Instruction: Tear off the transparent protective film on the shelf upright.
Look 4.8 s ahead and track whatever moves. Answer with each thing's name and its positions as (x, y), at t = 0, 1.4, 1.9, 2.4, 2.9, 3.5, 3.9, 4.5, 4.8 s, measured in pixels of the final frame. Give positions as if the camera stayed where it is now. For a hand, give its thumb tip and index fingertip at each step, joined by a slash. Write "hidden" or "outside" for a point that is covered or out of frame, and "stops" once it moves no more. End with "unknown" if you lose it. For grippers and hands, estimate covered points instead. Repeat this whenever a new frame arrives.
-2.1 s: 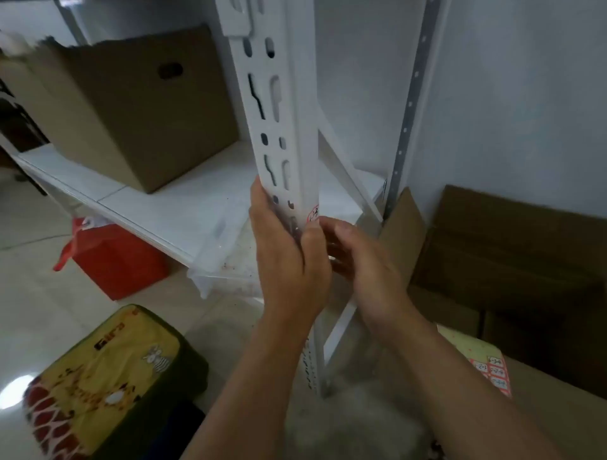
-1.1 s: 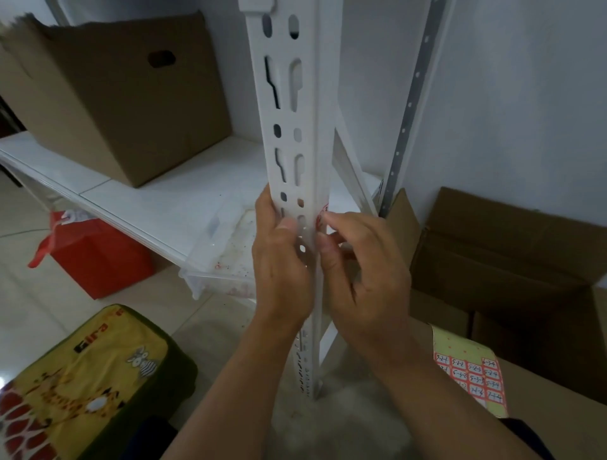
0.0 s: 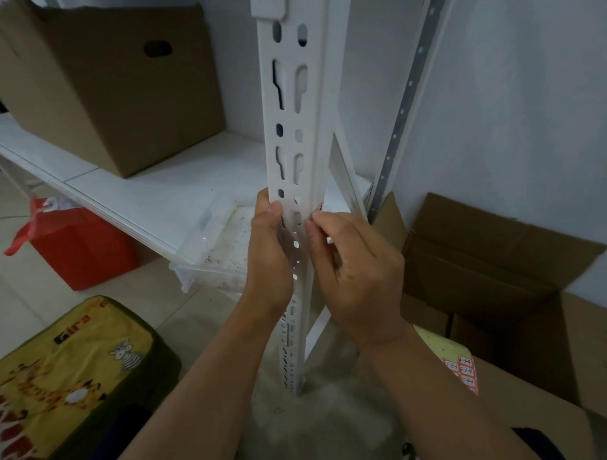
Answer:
left hand: (276, 203)/(304, 196) (277, 202)/(307, 190) (283, 203)/(310, 198) (280, 201)/(308, 192) (278, 203)/(306, 193) (302, 225)/(280, 202) (327, 227)/(328, 219) (290, 219)/(290, 215) (242, 214)/(254, 209)
right hand: (311, 226)/(319, 213) (315, 222)/(318, 217) (313, 220)/(317, 219) (314, 213)/(314, 219) (319, 224)/(316, 229) (352, 228)/(329, 229) (364, 228)/(333, 233) (349, 224)/(337, 235) (332, 222)/(321, 230)

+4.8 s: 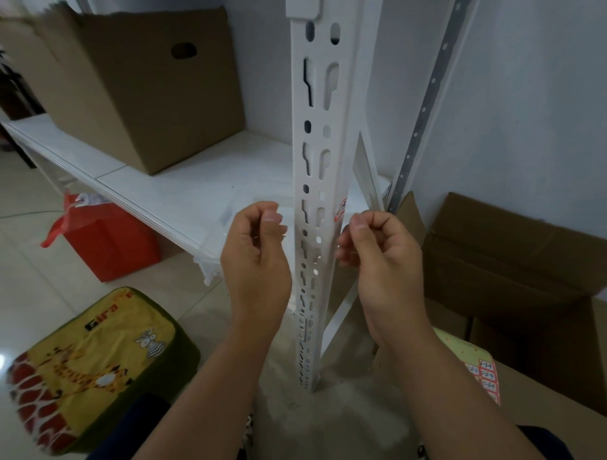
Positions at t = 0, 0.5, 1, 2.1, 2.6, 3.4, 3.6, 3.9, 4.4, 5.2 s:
left hand: (266, 209)/(277, 204) (253, 210)/(256, 241) (260, 222)/(270, 220) (278, 208)/(295, 212) (321, 244)/(298, 212) (339, 258)/(319, 227) (343, 257)/(320, 223) (341, 255)/(318, 223) (347, 250)/(321, 228) (342, 254)/(322, 227)
right hand: (354, 218)/(343, 226) (346, 228)/(356, 235) (349, 233)/(347, 232) (349, 225)/(352, 211) (348, 228)/(349, 205) (348, 218)/(347, 205) (348, 219)/(347, 205) (350, 221)/(347, 206) (350, 219)/(345, 208) (352, 217)/(344, 208)

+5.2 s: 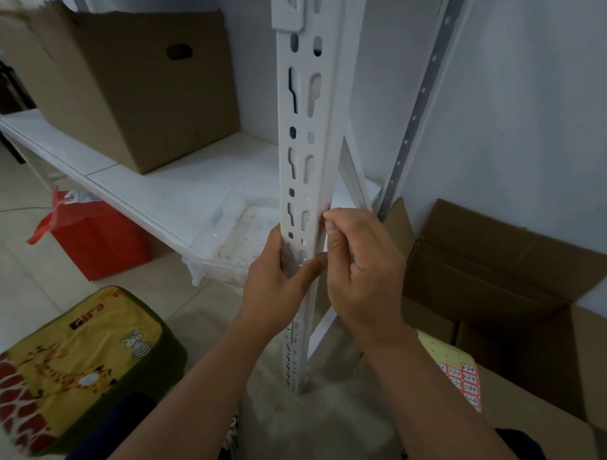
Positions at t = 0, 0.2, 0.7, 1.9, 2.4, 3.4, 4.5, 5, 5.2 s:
right hand: (336, 221)/(329, 212) (337, 220)/(330, 212) (339, 219)/(329, 213) (321, 218)/(324, 218) (321, 215)/(325, 214) (324, 214)/(320, 213) (323, 236)/(323, 234) (314, 213)/(320, 212) (318, 212)/(319, 216)

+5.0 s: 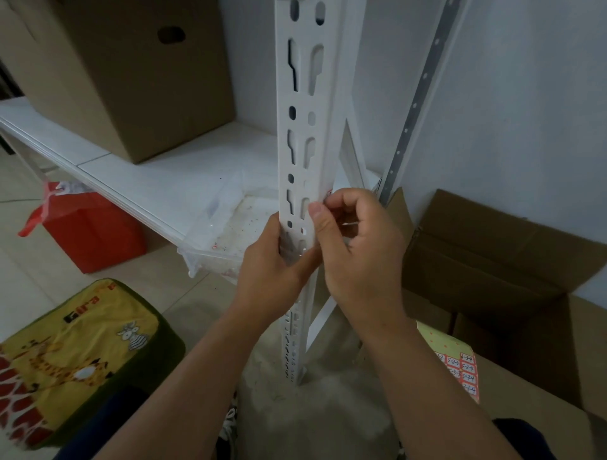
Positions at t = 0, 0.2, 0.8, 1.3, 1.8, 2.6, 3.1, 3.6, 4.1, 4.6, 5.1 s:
left hand: (328, 243)/(310, 223) (326, 243)/(309, 226) (332, 239)/(306, 196) (319, 198)/(309, 210) (311, 204)/(306, 211) (320, 207)/(319, 214) (317, 209)/(311, 206) (305, 203)/(302, 212) (318, 214)/(322, 221) (276, 196)/(284, 198) (290, 205)/(306, 216)
right hand: (315, 200)/(321, 199) (318, 198)/(320, 203) (336, 216)/(328, 219) (370, 219)/(350, 226) (377, 221)/(352, 218) (369, 226)/(345, 219) (364, 220)/(342, 217) (327, 218)/(331, 227) (359, 210)/(343, 229) (327, 214)/(322, 217) (320, 204)/(318, 219)

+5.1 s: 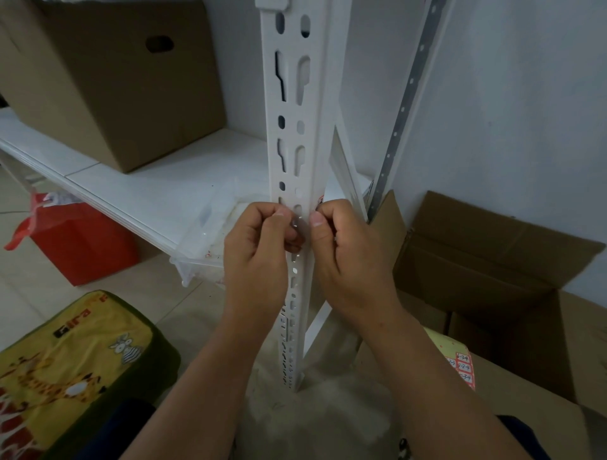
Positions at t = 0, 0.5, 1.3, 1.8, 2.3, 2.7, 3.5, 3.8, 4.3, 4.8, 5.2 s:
left hand: (282, 213)/(298, 223) (281, 215)/(297, 224) (289, 219)/(302, 218) (289, 218)/(302, 218) (314, 221)/(310, 206) (290, 215)/(298, 215) (243, 225)/(241, 226) (264, 198)/(280, 209) (267, 193)/(309, 210) (264, 194)/(311, 216) (265, 195)/(307, 212)
right hand: (312, 211)/(310, 226) (318, 212)/(311, 227) (318, 219)/(318, 224) (315, 213)/(316, 223) (336, 228)/(317, 222) (331, 239)/(296, 225) (316, 216)/(309, 221) (315, 213)/(309, 218) (312, 216)/(309, 220) (316, 213)/(309, 222) (314, 213)/(311, 226)

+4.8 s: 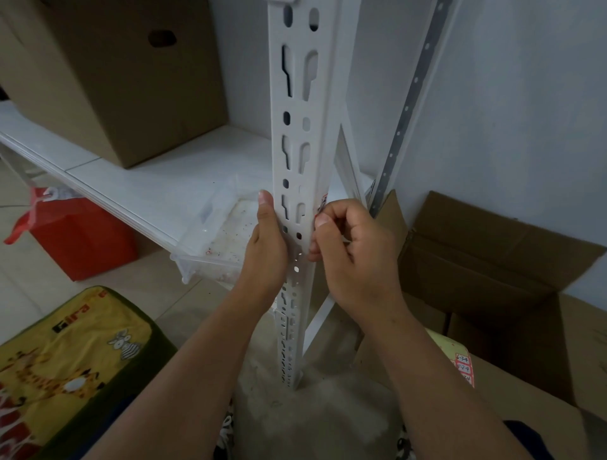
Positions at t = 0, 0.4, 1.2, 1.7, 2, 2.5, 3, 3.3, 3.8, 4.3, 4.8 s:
left hand: (267, 191)/(314, 214) (268, 193)/(310, 210) (266, 190)/(318, 208) (278, 205)/(306, 215) (281, 211)/(306, 218) (275, 206)/(309, 217) (278, 211)/(310, 218) (277, 207)/(312, 225) (279, 207)/(310, 230) (278, 208)/(309, 234) (274, 209)/(321, 214)
right hand: (320, 211)/(312, 221) (318, 211)/(314, 225) (321, 211)/(311, 223) (321, 210)/(313, 233) stops

